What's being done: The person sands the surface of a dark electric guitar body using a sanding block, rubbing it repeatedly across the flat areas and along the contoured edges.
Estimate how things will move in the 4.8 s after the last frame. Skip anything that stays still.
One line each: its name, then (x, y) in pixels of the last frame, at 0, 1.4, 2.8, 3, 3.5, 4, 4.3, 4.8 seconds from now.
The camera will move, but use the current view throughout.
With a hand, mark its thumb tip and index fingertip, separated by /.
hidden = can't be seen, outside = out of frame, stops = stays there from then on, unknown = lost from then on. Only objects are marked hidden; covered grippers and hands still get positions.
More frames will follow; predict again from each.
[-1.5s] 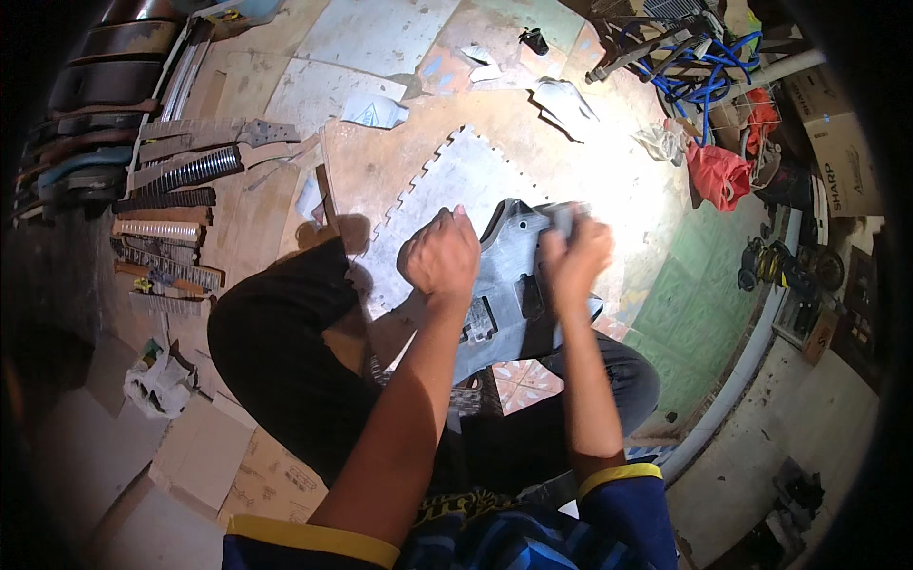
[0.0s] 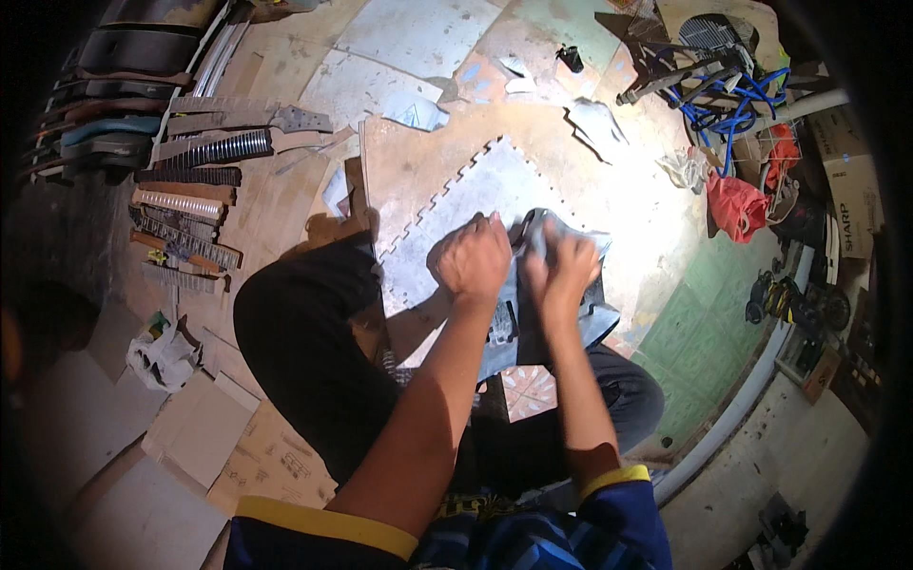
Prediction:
dark grey electric guitar body: (519, 304) (517, 306) (505, 260) (526, 276) (525, 251) (472, 224) (470, 230) (472, 233)
sanding block wrapped in sandpaper: (539, 242) (545, 245) (607, 291) (623, 300) (608, 274) (475, 312) (521, 316) (543, 327)
left hand: (492, 218)/(485, 237) (485, 216)/(476, 231) (613, 288)/(615, 246) (607, 304)/(616, 265) (474, 312)/(514, 274) (435, 232)/(464, 205) (451, 250)/(453, 207) (454, 242)/(457, 206)
right hand: (533, 259)/(546, 228) (539, 256)/(557, 232) (616, 297)/(620, 285) (628, 296)/(628, 284) (605, 277)/(619, 266) (479, 319)/(494, 297) (512, 321)/(531, 300) (535, 331)/(559, 315)

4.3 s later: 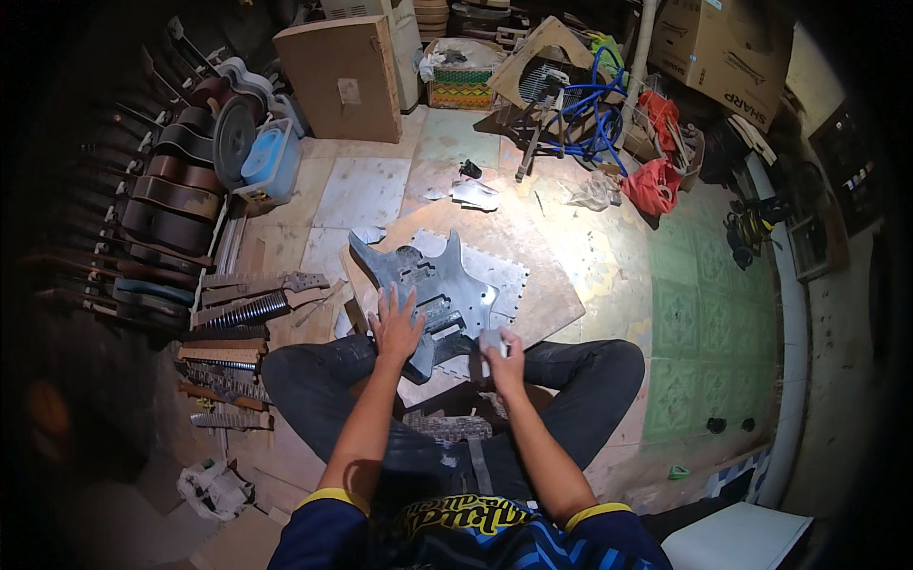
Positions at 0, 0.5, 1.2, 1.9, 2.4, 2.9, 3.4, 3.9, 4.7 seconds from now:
sanding block wrapped in sandpaper: (492, 343) (514, 345) (484, 341) (483, 336) (486, 346) (481, 341) (480, 332) (491, 333) (497, 294)
left hand: (422, 318)/(412, 289) (422, 312)/(415, 288) (435, 290)/(414, 286) (448, 292)/(417, 283) stops
right hand: (484, 347)/(496, 331) (507, 348)/(523, 332) (480, 363)/(475, 330) (480, 355)/(473, 322) (483, 366)/(476, 335) (480, 358)/(470, 327) (480, 354)/(473, 324) (493, 341)/(487, 315) (494, 317)/(492, 291)

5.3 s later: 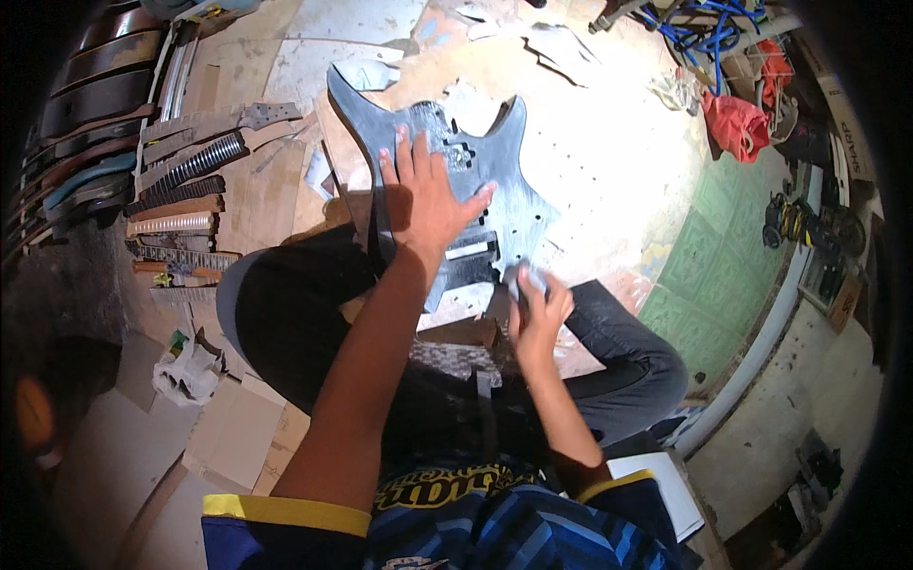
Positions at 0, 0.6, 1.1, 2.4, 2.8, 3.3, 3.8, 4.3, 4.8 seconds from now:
sanding block wrapped in sandpaper: (525, 282) (530, 238) (537, 230) (517, 286) (528, 293) (502, 249) (520, 293) (538, 316) (590, 294)
left hand: (487, 187)/(433, 160) (489, 189)/(435, 161) (491, 185)/(437, 161) (488, 186)/(434, 158) (489, 185)/(435, 157) (486, 186)/(434, 158) (485, 187)/(432, 158) (479, 182)/(430, 145) (531, 344)/(545, 301)
right hand: (518, 286)/(522, 257) (522, 255)/(531, 226) (527, 240)/(533, 211) (511, 299)/(507, 273) (520, 303)/(515, 279) (504, 281)/(497, 252) (511, 304)/(506, 278) (528, 332)/(536, 304) (581, 295)/(607, 281)

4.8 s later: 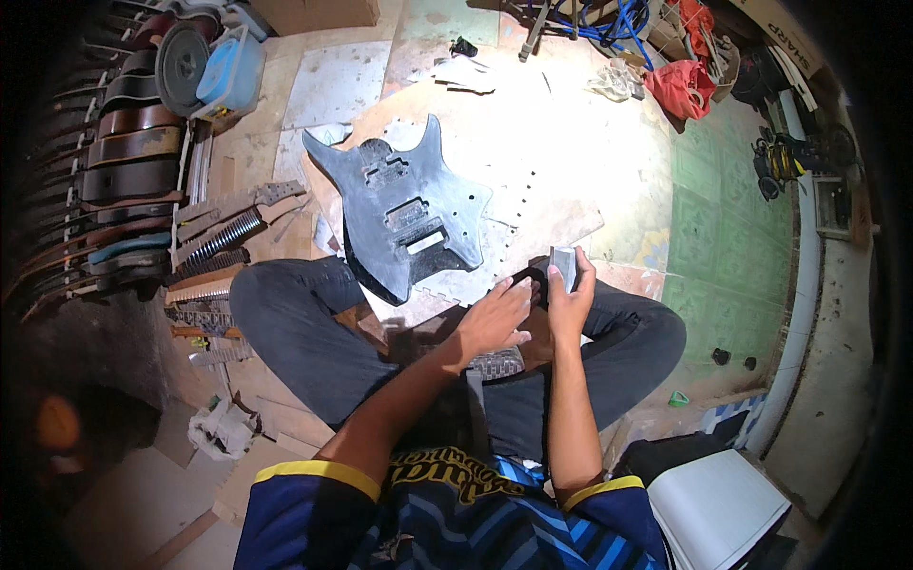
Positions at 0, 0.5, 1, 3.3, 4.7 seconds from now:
sanding block wrapped in sandpaper: (562, 268) (548, 263) (548, 263) (504, 282) (517, 290)
left hand: (526, 339)/(528, 293) (455, 209)/(427, 170) (444, 194)/(419, 156) (499, 272)/(482, 254) (497, 273)/(498, 252)
right hand: (552, 271)/(574, 252) (542, 263)/(563, 246) (543, 264)/(563, 246) (532, 270)/(506, 252) (538, 270)/(503, 264)

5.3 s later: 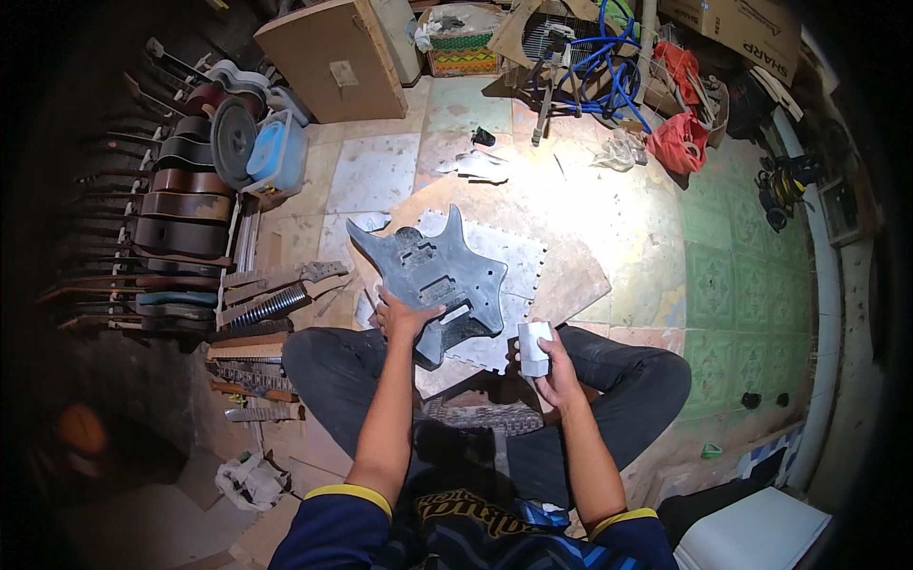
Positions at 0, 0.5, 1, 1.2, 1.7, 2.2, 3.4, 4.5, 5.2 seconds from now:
dark grey electric guitar body: (432, 286) (456, 276) (454, 266) (450, 264) (449, 266) (452, 262) stops
sanding block wrapped in sandpaper: (534, 348) (537, 314) (502, 338) (519, 298) (508, 340) (522, 267) (509, 221) (503, 254) (520, 219)
left hand: (442, 314)/(373, 289) (445, 304)/(400, 253) (462, 263)/(414, 246) (468, 264)/(427, 239) (471, 264)/(436, 236) stops
right hand: (536, 340)/(530, 321) (531, 323)/(543, 292) (503, 359)/(485, 333) (516, 317)/(510, 288) (515, 352)/(500, 326) (525, 286)/(519, 259) (511, 242)/(505, 220) (511, 252)/(508, 231) (518, 240)/(514, 215)

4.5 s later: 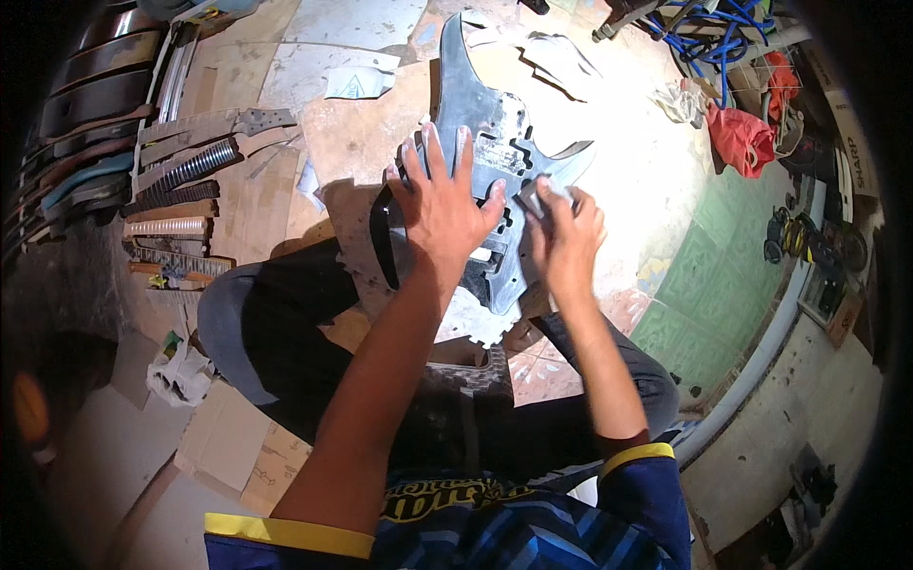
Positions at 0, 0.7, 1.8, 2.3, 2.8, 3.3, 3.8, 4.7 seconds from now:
dark grey electric guitar body: (482, 202) (487, 201) (479, 197) (471, 193) (471, 185) stops
sanding block wrapped in sandpaper: (544, 195) (587, 161) (538, 196) (657, 290) (646, 287) (641, 283) (637, 274) (638, 285)
left hand: (497, 183)/(464, 132) (499, 183)/(465, 130) (496, 186)/(460, 131) (531, 206)/(509, 149) (497, 206)/(491, 142) unknown
right hand: (555, 197)/(565, 170) (570, 184)/(581, 152) (541, 205)/(547, 175) (646, 291)/(665, 267) (641, 289)/(659, 269) (636, 286)/(654, 267) (629, 278)/(650, 259) (625, 288)/(652, 267)

